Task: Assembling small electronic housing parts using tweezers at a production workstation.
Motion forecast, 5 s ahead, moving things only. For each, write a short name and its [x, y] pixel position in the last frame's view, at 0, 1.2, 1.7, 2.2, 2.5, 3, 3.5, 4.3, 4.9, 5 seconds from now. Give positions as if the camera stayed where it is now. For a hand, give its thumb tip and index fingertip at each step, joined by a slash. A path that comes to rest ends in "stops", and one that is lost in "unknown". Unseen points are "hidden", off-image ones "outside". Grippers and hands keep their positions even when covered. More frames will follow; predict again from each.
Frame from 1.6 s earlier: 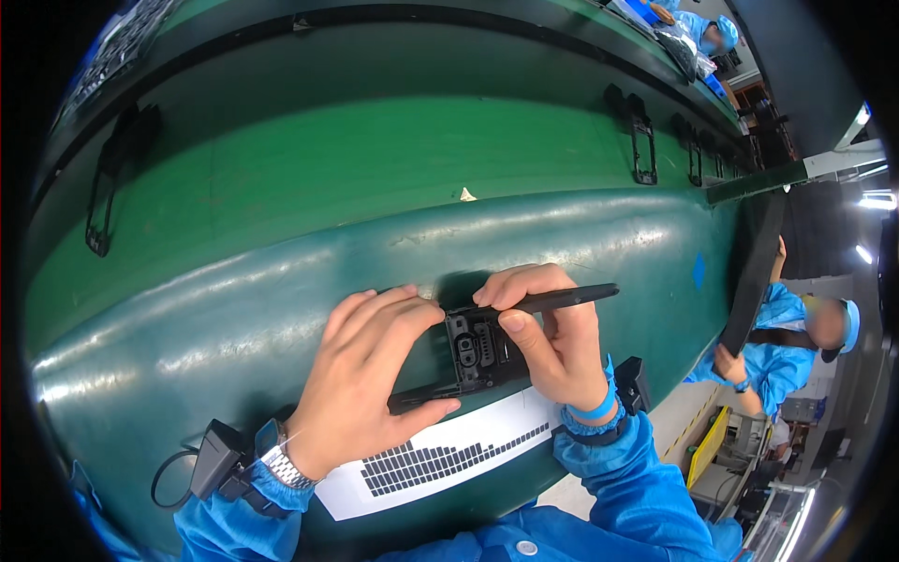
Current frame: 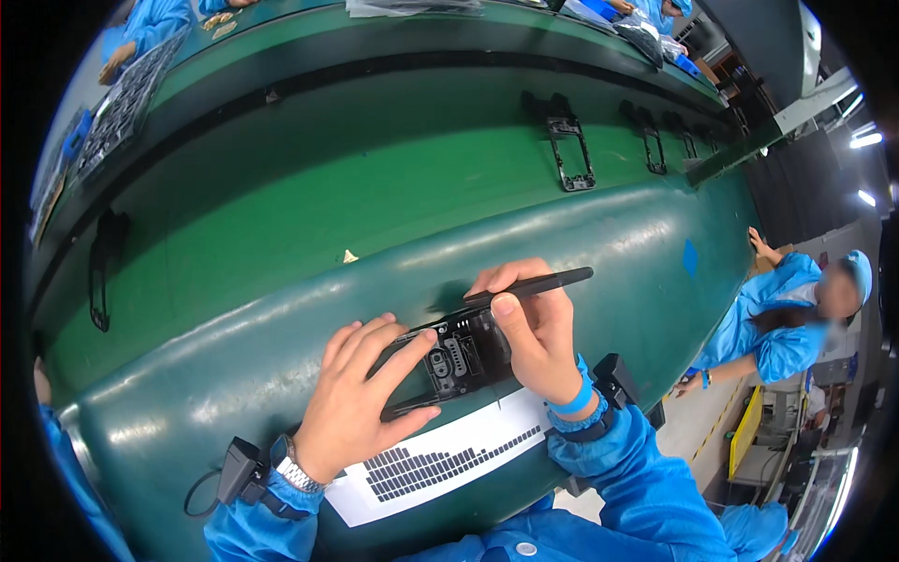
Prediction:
black tweezers: [531, 287] [570, 251] [526, 286] [510, 269] [516, 261] [468, 454] [508, 460] [533, 449] stops
black plastic housing frame: [442, 362] [196, 227] stops
left hand: [429, 412]/[426, 333] [79, 350]/[96, 335] unknown
right hand: [497, 296]/[492, 278] [563, 231]/[545, 215] [528, 273]/[513, 249] [497, 256]/[487, 237] [485, 245]/[476, 229] [447, 459]/[451, 451] [474, 459]/[482, 450] [495, 462]/[506, 452] [495, 464]/[497, 452] [498, 459]/[500, 446]

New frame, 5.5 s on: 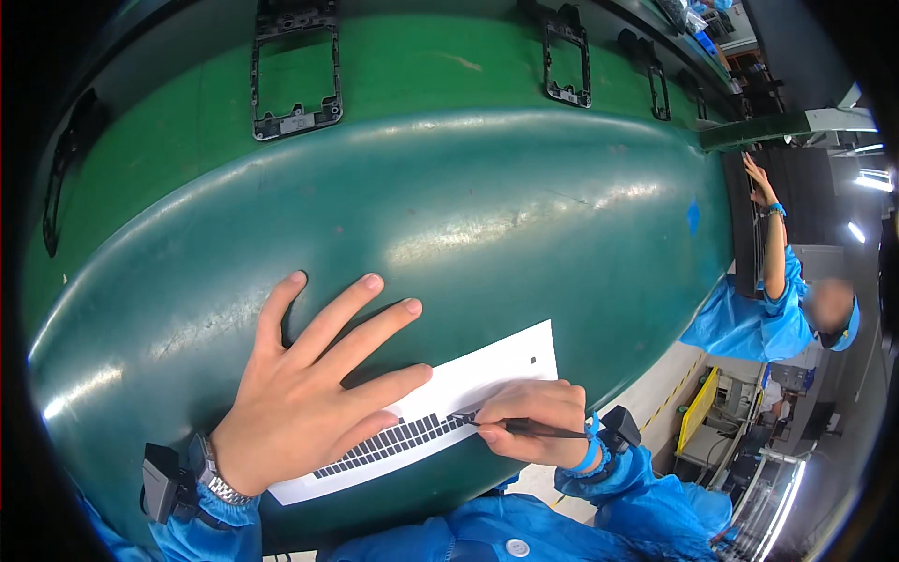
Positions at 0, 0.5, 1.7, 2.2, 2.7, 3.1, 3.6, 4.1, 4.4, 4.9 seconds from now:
black tweezers: [523, 427] [531, 422] [619, 157] [493, 222] [490, 233] [487, 232] [482, 233] [485, 229] [498, 208] [618, 171]
black plastic housing frame: [296, 69] [296, 69] [244, 29] [373, 298] [376, 306] [375, 306] [374, 306] [376, 305] [378, 299] [301, 158]
left hand: [395, 426]/[413, 384] [404, 423]/[421, 382] [227, 96]/[185, 8] [351, 363]/[351, 241] [358, 366]/[349, 249] unknown
right hand: [478, 430]/[480, 416] [487, 426]/[487, 413] [588, 135]/[561, 123] [415, 241]/[413, 223] [405, 258]/[410, 230] [401, 257]/[408, 233] [399, 256]/[406, 232] [407, 245]/[412, 225] [439, 211]/[433, 197] [614, 148]/[577, 136]

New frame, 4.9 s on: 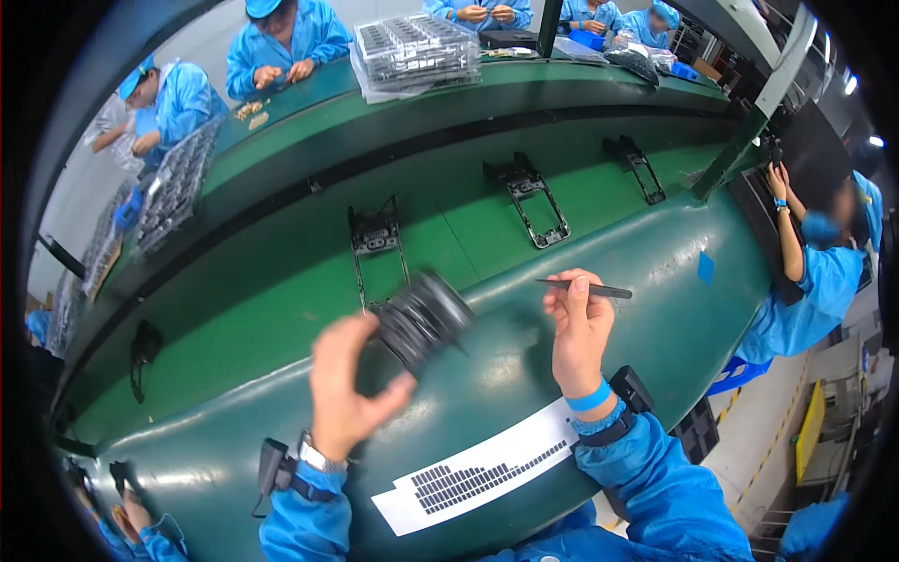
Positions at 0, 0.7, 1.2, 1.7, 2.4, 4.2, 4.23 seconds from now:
black tweezers: [587, 288] [575, 284] [507, 457] [511, 476] [511, 483] [504, 383] [504, 383]
black plastic housing frame: [412, 329] [244, 333] stops
black plastic housing frame: [378, 253] [361, 244] [433, 402] [450, 409] stops
left hand: [398, 370]/[364, 315] [393, 280]/[331, 234] [425, 440]/[422, 372] [442, 469]/[430, 378] [437, 471]/[430, 379] [452, 450]/[435, 402] [452, 450]/[437, 401]
right hand: [578, 276]/[558, 275] [561, 275]/[546, 267] [480, 468]/[474, 458] [483, 483]/[479, 470] [482, 487]/[478, 477] [458, 396]/[460, 389] [459, 395]/[460, 388]

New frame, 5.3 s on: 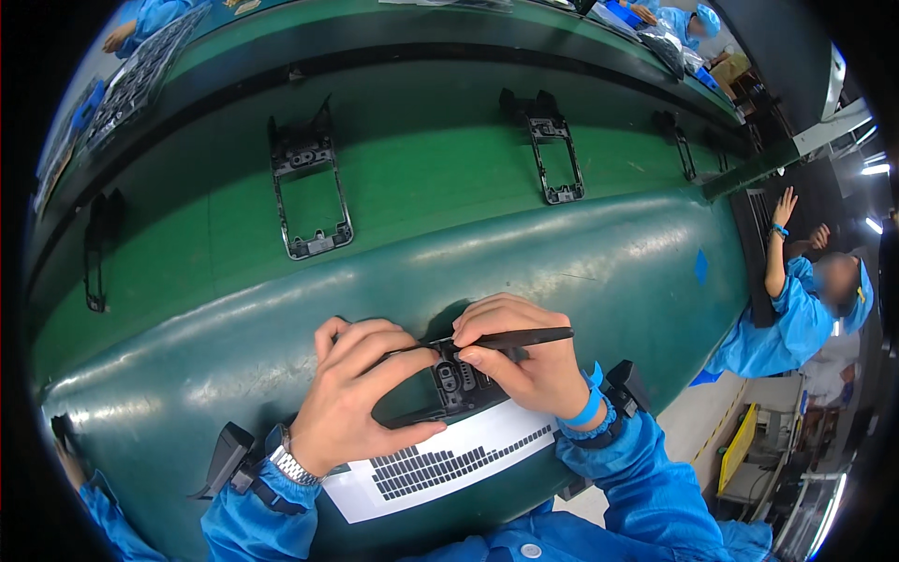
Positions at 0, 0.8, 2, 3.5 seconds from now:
black tweezers: [511, 339] [520, 329] [610, 264] [537, 339]
black plastic housing frame: [442, 384] [451, 379] [332, 136] [175, 228]
black plastic housing frame: [309, 185] [309, 185] [309, 185] [455, 383]
left hand: [436, 423]/[432, 362] [443, 419]/[442, 360] [344, 164]/[292, 135] [442, 423]/[440, 350]
right hand: [459, 354]/[462, 337] [465, 347]/[472, 327] [602, 252]/[578, 241] [479, 349]/[487, 337]

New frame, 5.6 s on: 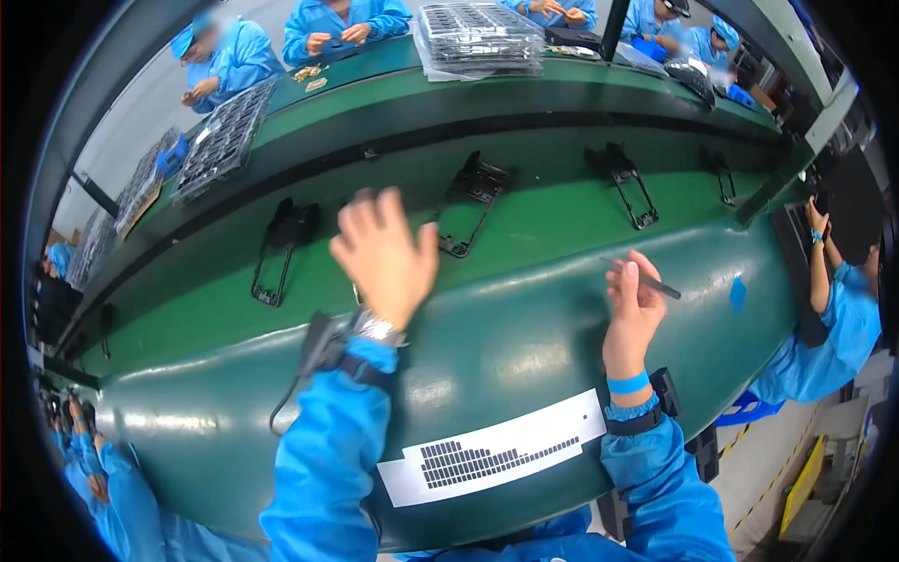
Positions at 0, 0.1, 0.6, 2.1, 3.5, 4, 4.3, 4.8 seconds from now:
black tweezers: [646, 280] [633, 278] [542, 457] [581, 392] hidden [555, 354] [585, 323] [628, 306]
black plastic housing frame: hidden [350, 228] [491, 375] [497, 384] [494, 389] [494, 391] [499, 384] [362, 211]
left hand: [423, 231]/[384, 192] [373, 254]/[330, 215] [471, 416]/[478, 352] [483, 436]/[481, 358] [483, 428]/[484, 367] [483, 427]/[485, 369] [484, 425]/[489, 363] [381, 241]/[344, 212]
right hand: [627, 261]/[623, 250] [616, 259]/[618, 240] [507, 463]/[504, 451] [532, 407]/[536, 391] unknown

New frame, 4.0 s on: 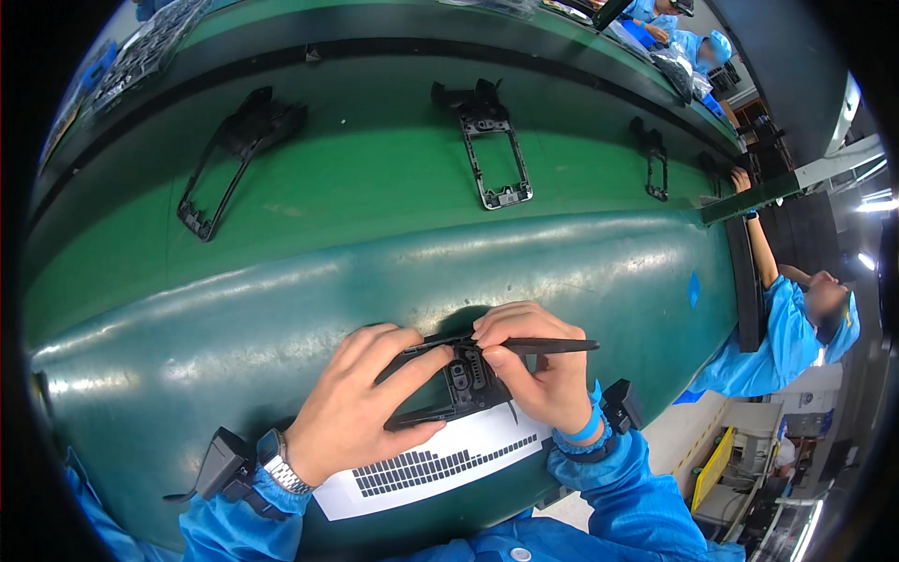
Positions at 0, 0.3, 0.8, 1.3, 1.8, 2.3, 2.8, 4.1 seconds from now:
black tweezers: [537, 346] [577, 312] [616, 297] [592, 287] [499, 456] [484, 462] [494, 462] [546, 296]
black plastic housing frame: [449, 379] [454, 369] [299, 129] [250, 151] stops
black plastic housing frame: [489, 146] [489, 146] [489, 146] [449, 119] [510, 354] [444, 339] [449, 338] [467, 346]
left hand: [435, 422]/[445, 355] [436, 421]/[450, 347] [318, 169]/[278, 126] [372, 128]/[371, 90] [424, 310]/[464, 281] [409, 448]/[439, 353] [419, 451]/[448, 357] [453, 391]/[444, 305]
right hand: [480, 353]/[485, 340] [544, 312]/[540, 297] [601, 278]/[595, 265] [572, 264]/[566, 255] [453, 470]/[444, 447] [442, 465]/[441, 448] [453, 464]/[451, 450] [500, 305]/[495, 296]

